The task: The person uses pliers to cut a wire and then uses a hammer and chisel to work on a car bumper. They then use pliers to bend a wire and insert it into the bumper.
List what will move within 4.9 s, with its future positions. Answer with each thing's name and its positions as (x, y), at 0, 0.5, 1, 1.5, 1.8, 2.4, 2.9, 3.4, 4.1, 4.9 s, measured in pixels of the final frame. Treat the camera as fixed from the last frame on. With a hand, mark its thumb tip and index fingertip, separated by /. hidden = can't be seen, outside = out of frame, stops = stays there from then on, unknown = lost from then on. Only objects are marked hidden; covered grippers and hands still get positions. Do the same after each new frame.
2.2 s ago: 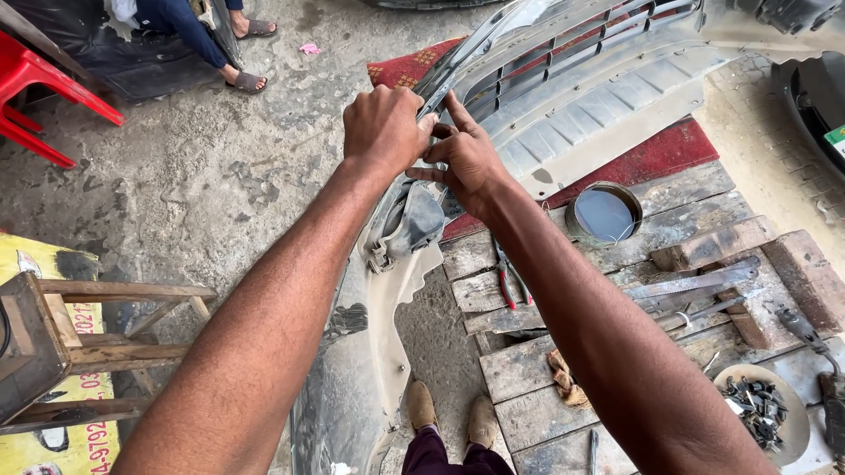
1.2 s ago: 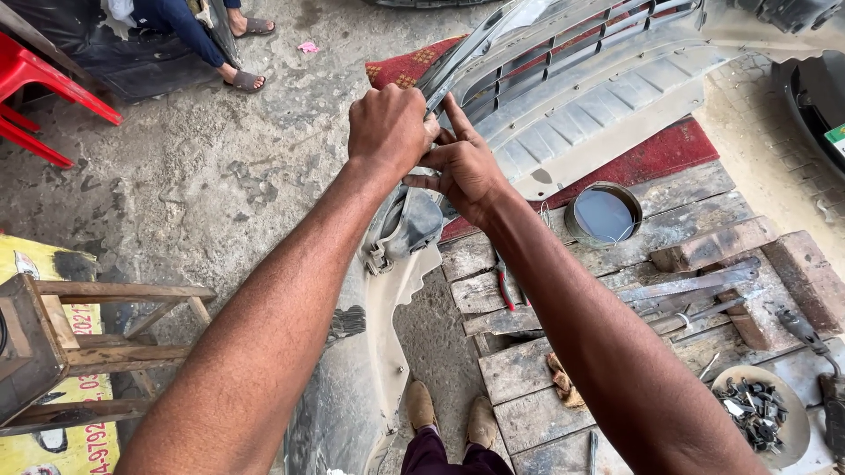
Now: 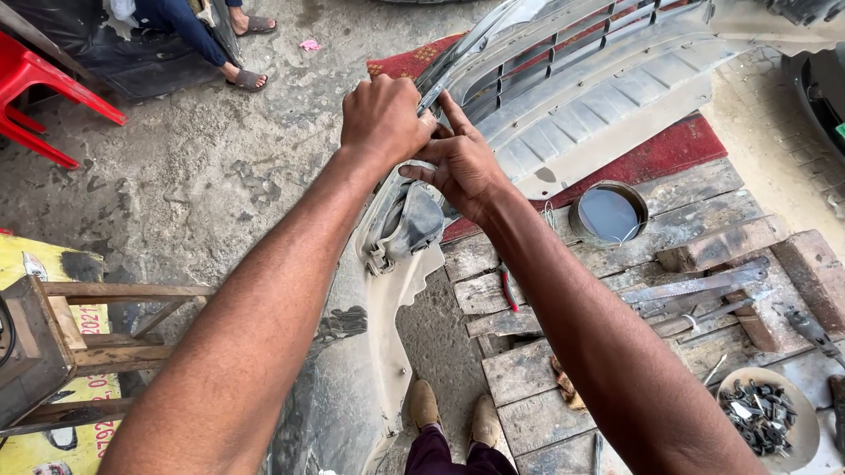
red-handled needle-nose pliers: (506, 282) (506, 282) (506, 282) (506, 282) hidden hidden hidden hidden (508, 257) (511, 264)
dusty gray car bumper: (531, 96) (529, 99) (535, 96) (539, 94) (539, 91) (545, 91) stops
left hand: (431, 116)/(407, 108) (426, 125)/(410, 120) (441, 120)/(416, 122) (436, 118)/(410, 121) (432, 119)/(414, 123) (434, 119)/(419, 123) (434, 119)/(419, 122) (435, 119)/(419, 123) (430, 124)/(415, 131) (431, 124)/(414, 130)
right hand: (416, 160)/(444, 95) (414, 168)/(447, 96) (413, 172)/(451, 98) (413, 170)/(451, 97) (413, 169)/(449, 101) (416, 169)/(450, 100) (418, 171)/(452, 104) (421, 175)/(455, 108) (499, 300)/(514, 282) (505, 308)/(503, 288)

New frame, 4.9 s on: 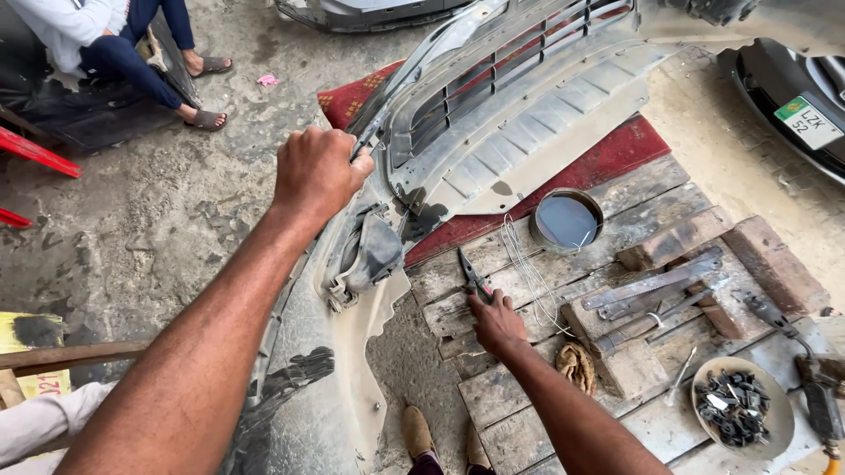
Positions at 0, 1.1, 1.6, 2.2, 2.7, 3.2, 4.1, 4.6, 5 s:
red-handled needle-nose pliers: (474, 282) (504, 267) (506, 282) (504, 290) (526, 273) (524, 280) (515, 296) (512, 298) (505, 310)
dusty gray car bumper: (478, 112) (486, 118) (487, 123) (493, 120) (501, 116) (488, 126) (480, 132) (481, 122) (482, 118)
right hand: (475, 327)/(471, 307) (502, 285)/(506, 270) (505, 296)/(507, 286) (504, 304)/(505, 296) (523, 286)/(522, 285) (522, 291)/(521, 293) (512, 311)/(514, 304) (510, 312)/(513, 302) (505, 325)/(508, 316)

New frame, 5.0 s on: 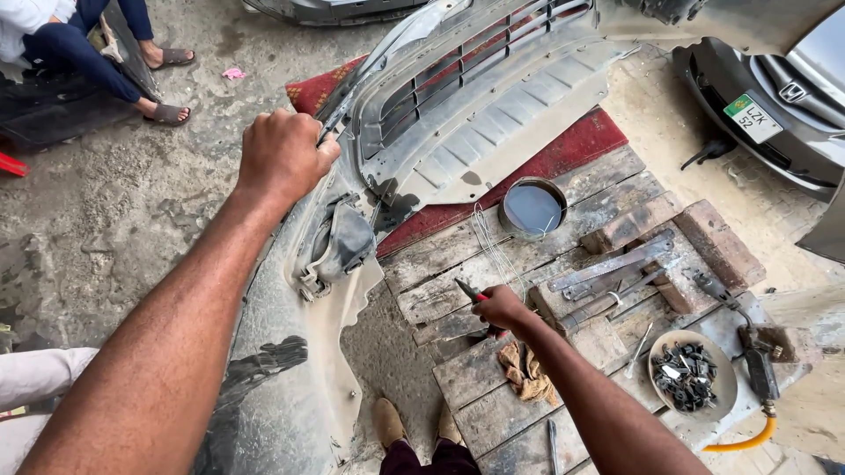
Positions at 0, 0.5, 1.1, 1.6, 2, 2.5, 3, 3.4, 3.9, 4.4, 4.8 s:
red-handled needle-nose pliers: (477, 297) (486, 285) (492, 281) (490, 286) (481, 287) (477, 289) (477, 289) (473, 288) (472, 309) stops
right hand: (477, 310)/(479, 302) (483, 303)/(484, 295) (486, 296)/(489, 284) (484, 298)/(487, 288) (479, 297)/(492, 300) (483, 293)/(490, 307) (479, 301)/(492, 307) (474, 305)/(481, 300) (492, 295)/(496, 289) (594, 314)/(640, 302) (596, 294)/(607, 307)

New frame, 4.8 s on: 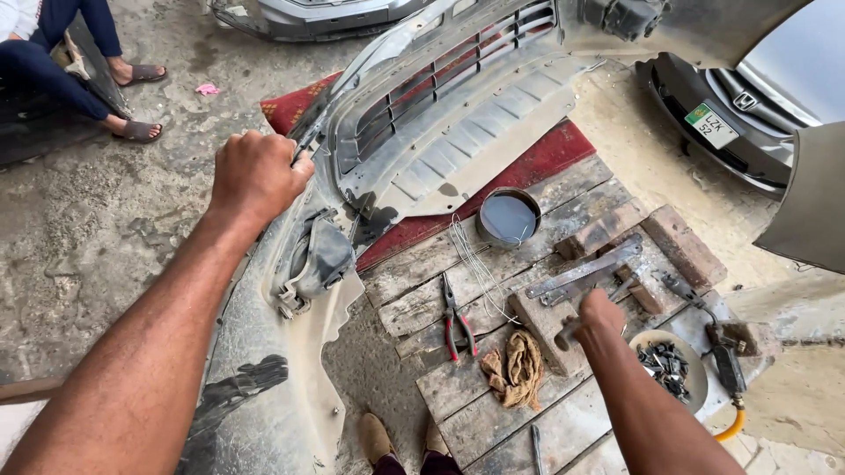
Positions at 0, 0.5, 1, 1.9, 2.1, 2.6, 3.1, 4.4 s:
wooden-handled chisel-tip iron: (610, 300) (516, 174) (449, 146) (432, 135) stops
dusty gray car bumper: (419, 117) (416, 114) (414, 106) (409, 111) (409, 112) (412, 111) (412, 107) (402, 107)
left hand: (309, 158)/(296, 165) (306, 156)/(293, 165) (303, 155)/(289, 166) (301, 155)/(286, 166) (301, 155)/(286, 166) (300, 154)/(279, 170) (300, 157)/(286, 168) (303, 157)/(287, 166)
right hand: (570, 293)/(582, 305) (507, 204)/(524, 189) (467, 164)/(455, 137) (450, 150)/(444, 135) (449, 153)/(445, 139) (453, 141)/(458, 140) (455, 146)/(450, 132) (450, 152)/(444, 131)

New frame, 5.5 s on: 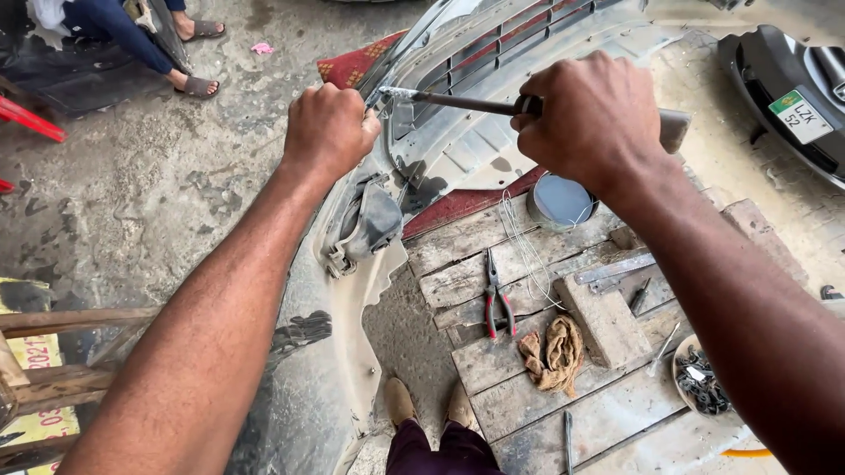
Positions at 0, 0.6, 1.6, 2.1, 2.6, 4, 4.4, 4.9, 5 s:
wooden-handled chisel-tip iron: (515, 110) (526, 112) (524, 111) (520, 115) (510, 119) (512, 86) stops
dusty gray car bumper: (475, 84) (481, 83) (482, 74) (475, 79) (475, 76) (482, 69) stops
right hand: (543, 120)/(528, 106) (545, 121)/(538, 102) (550, 133)/(535, 105) (542, 141)/(533, 116) (534, 142)/(520, 120) (552, 98)/(548, 111) (543, 98)/(548, 106) (549, 107)/(550, 113) (545, 103)/(543, 105)

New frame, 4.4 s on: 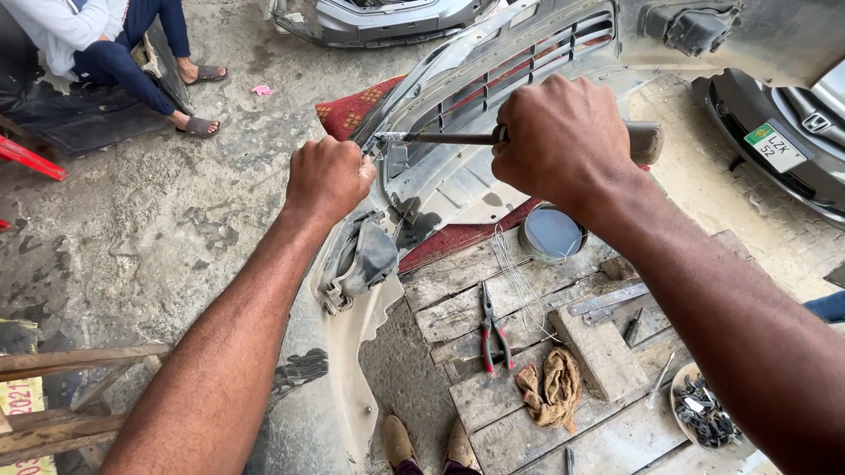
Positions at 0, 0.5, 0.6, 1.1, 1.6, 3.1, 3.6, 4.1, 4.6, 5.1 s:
wooden-handled chisel-tip iron: (492, 139) (497, 141) (499, 137) (495, 152) (493, 159) (570, 185) (677, 342) (644, 330) stops
dusty gray car bumper: (469, 117) (471, 117) (471, 116) (470, 118) (470, 124) (477, 129) (486, 133) (482, 132) (475, 128) (474, 124)
right hand: (527, 146)/(531, 152) (532, 153)/(533, 159) (528, 149)/(527, 151) (516, 171)/(512, 148) (521, 172)/(526, 167) (548, 186)/(554, 184) (645, 324)/(640, 335) (646, 315)/(683, 322) (528, 249)/(556, 235) (575, 207)/(599, 211)

